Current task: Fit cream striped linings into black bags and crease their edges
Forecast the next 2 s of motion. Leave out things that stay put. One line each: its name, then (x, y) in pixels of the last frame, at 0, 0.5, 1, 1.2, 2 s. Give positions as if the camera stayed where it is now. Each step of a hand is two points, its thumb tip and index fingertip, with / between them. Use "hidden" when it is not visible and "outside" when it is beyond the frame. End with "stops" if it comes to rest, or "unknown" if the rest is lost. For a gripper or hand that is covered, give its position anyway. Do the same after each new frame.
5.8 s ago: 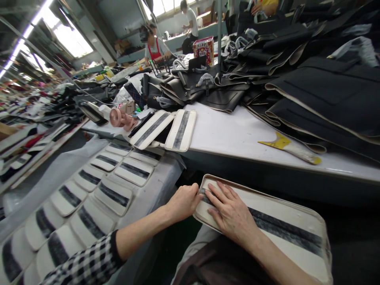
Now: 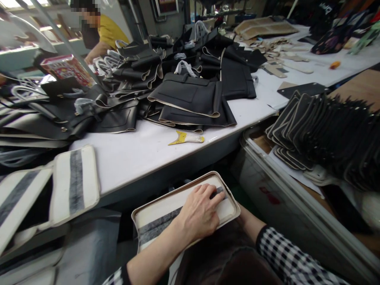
black bag with cream striped lining: (185, 212) (184, 213) (181, 215) (178, 217) (182, 215)
left hand: (217, 213)/(225, 199) (223, 210)/(224, 200) (223, 213)/(223, 201) (222, 205)/(219, 198) (216, 175)/(222, 175)

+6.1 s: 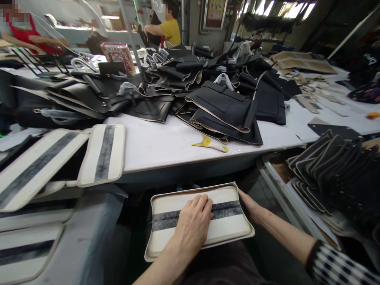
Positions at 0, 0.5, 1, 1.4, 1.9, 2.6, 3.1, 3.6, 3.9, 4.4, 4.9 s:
black bag with cream striped lining: (199, 217) (197, 221) (196, 222) (196, 224) (199, 221) (201, 217) (197, 219) (192, 222) (189, 222) (192, 220) (197, 218)
left hand: (210, 214)/(213, 202) (213, 197)/(217, 195) (215, 193)/(220, 182) (213, 194)/(221, 185) (212, 200)/(222, 188) (177, 198)/(180, 194) (174, 198)/(177, 196) (161, 202)/(166, 197) (158, 203)/(164, 199) (158, 198)/(164, 204) (167, 202)/(164, 197)
right hand: (231, 185)/(218, 199) (193, 186)/(196, 189) (189, 192)/(189, 192) (189, 193)/(190, 194) (191, 180)/(192, 183) (187, 176)/(190, 188) (180, 188)/(187, 197) (167, 190)/(177, 200) (160, 193)/(175, 204) (157, 199)/(159, 202) (178, 199)/(172, 194)

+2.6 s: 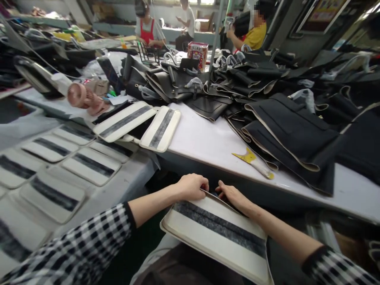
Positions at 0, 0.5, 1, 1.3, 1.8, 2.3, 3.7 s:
black bag with cream striped lining: (217, 226) (213, 224) (208, 224) (205, 222) (207, 223) (214, 224) (216, 224)
left hand: (203, 194)/(206, 193) (200, 193)/(203, 192) (189, 189)/(193, 187) (187, 188)/(191, 188) (186, 184)/(187, 192) (193, 191)/(192, 187) (194, 190)/(189, 190)
right hand: (218, 181)/(215, 192) (207, 186)/(209, 199) (196, 182)/(199, 195) (190, 181)/(196, 198) (186, 184)/(184, 188) (203, 196)/(198, 188) (241, 213)/(231, 205)

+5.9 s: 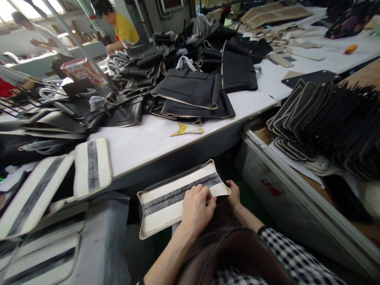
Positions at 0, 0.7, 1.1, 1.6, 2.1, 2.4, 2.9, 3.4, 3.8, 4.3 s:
left hand: (213, 197)/(210, 202) (202, 208)/(201, 205) (196, 205)/(194, 210) (174, 220)/(173, 224) (165, 226)/(165, 230) (165, 221)/(163, 229) (160, 230)/(161, 231) (150, 232)/(145, 236) (150, 227)/(146, 233) (161, 221)/(162, 193)
right hand: (221, 180)/(220, 183) (219, 215)/(213, 203) (207, 217)/(203, 202) (194, 223)/(192, 209) (186, 228)/(183, 215) (182, 232)/(174, 219) (172, 239)/(163, 225) (169, 237)/(158, 225) (168, 235)/(157, 226) (171, 223)/(163, 217)

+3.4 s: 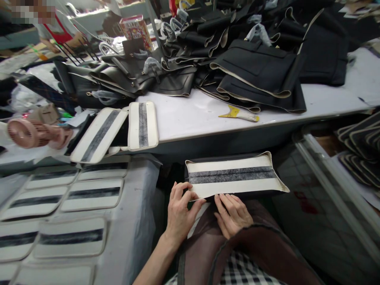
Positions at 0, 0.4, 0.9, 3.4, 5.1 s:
left hand: (201, 198)/(197, 200) (200, 194)/(196, 198) (204, 193)/(215, 168) (294, 194)/(286, 193) (278, 177)/(292, 188)
right hand: (218, 209)/(216, 195) (215, 207)/(208, 196) (232, 198)/(223, 190) unknown

